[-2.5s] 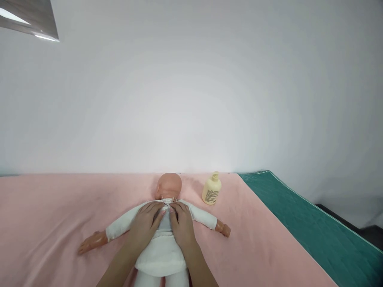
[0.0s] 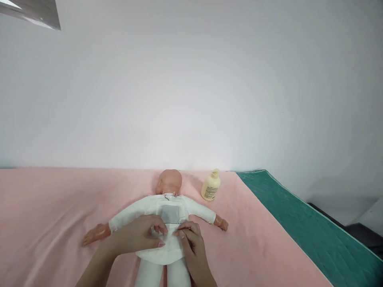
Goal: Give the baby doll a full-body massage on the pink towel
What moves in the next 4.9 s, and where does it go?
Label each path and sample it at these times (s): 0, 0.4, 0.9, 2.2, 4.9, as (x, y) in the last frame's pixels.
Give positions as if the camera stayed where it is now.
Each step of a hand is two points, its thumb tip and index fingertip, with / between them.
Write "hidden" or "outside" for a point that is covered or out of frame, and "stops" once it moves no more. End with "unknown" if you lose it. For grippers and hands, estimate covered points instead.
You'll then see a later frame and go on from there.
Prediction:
left hand: (162, 239)/(167, 233) (162, 231)/(166, 229) unknown
right hand: (182, 231)/(173, 232) (183, 230)/(175, 229) (185, 218)/(177, 223) (176, 204)/(170, 207) (177, 234)/(170, 242)

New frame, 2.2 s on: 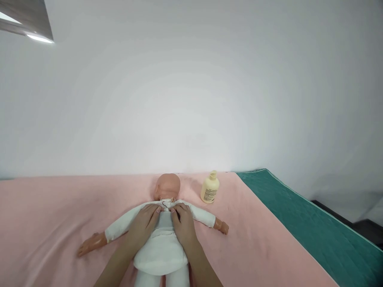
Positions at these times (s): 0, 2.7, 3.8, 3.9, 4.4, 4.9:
right hand: (175, 208)/(169, 212) (175, 240)/(168, 248) (175, 222)/(171, 232) (178, 214)/(173, 223) (174, 205)/(171, 215) (175, 205)/(170, 209)

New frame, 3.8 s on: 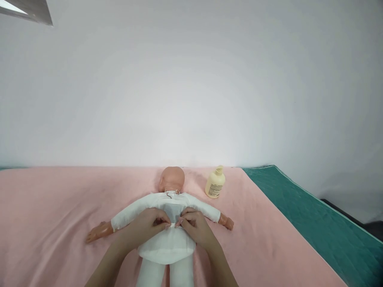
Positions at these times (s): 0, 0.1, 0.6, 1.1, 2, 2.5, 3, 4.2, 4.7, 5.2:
left hand: (168, 219)/(168, 227) (170, 211)/(166, 221) (167, 202)/(168, 209) (165, 200)/(169, 202) (167, 202)/(169, 203) (167, 201)/(168, 201) (166, 209)/(169, 203) (165, 241)/(169, 248) (165, 240)/(170, 243) (163, 231)/(168, 235)
right hand: (179, 216)/(175, 225) (182, 208)/(177, 217) (178, 199)/(175, 208) (179, 199)/(174, 202) (175, 201)/(170, 202) (174, 202)/(172, 196) (185, 200)/(178, 199) (180, 239)/(172, 248) (179, 234)/(173, 243) (183, 229)/(175, 233)

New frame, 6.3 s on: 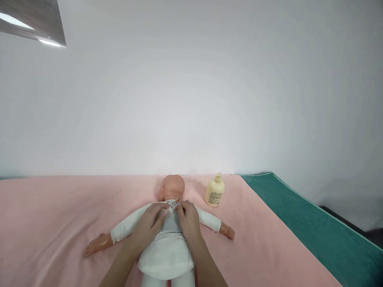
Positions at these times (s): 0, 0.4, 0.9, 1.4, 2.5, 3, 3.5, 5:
left hand: (166, 210)/(169, 207) (165, 212)/(169, 211) (166, 212)/(169, 213) (166, 211)/(170, 212) (167, 216)/(170, 210) (168, 282)/(175, 274) unknown
right hand: (181, 202)/(176, 211) (180, 210)/(174, 215) (178, 209)/(172, 213) (177, 209)/(171, 209) (186, 207)/(179, 205) (187, 253)/(176, 262) (181, 256)/(174, 269) (180, 242)/(174, 239)

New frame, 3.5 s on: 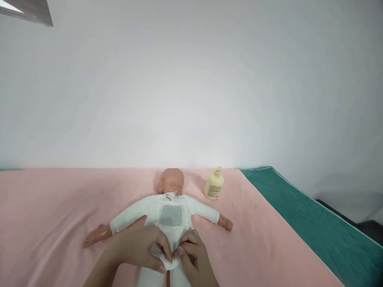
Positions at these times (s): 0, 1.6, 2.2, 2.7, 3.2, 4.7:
right hand: (180, 247)/(172, 259) (179, 233)/(173, 230) (179, 196)/(173, 206) (176, 203)/(172, 203) (175, 203)/(172, 202) (185, 200)/(179, 198)

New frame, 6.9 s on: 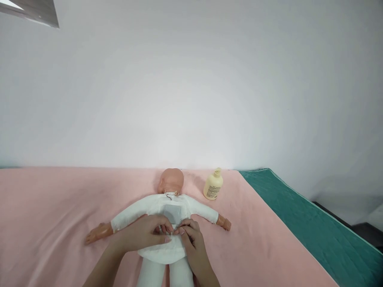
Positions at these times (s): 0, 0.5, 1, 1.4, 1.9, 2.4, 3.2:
left hand: (170, 236)/(174, 233) (168, 218)/(171, 229) (166, 200)/(170, 203) (166, 202)/(168, 205) (167, 204)/(169, 204) stops
right hand: (180, 227)/(173, 232) (183, 225)/(176, 227) (183, 198)/(177, 203) (178, 200)/(173, 208) (178, 201)/(172, 204) (177, 202)/(172, 199) (177, 203)/(171, 198)

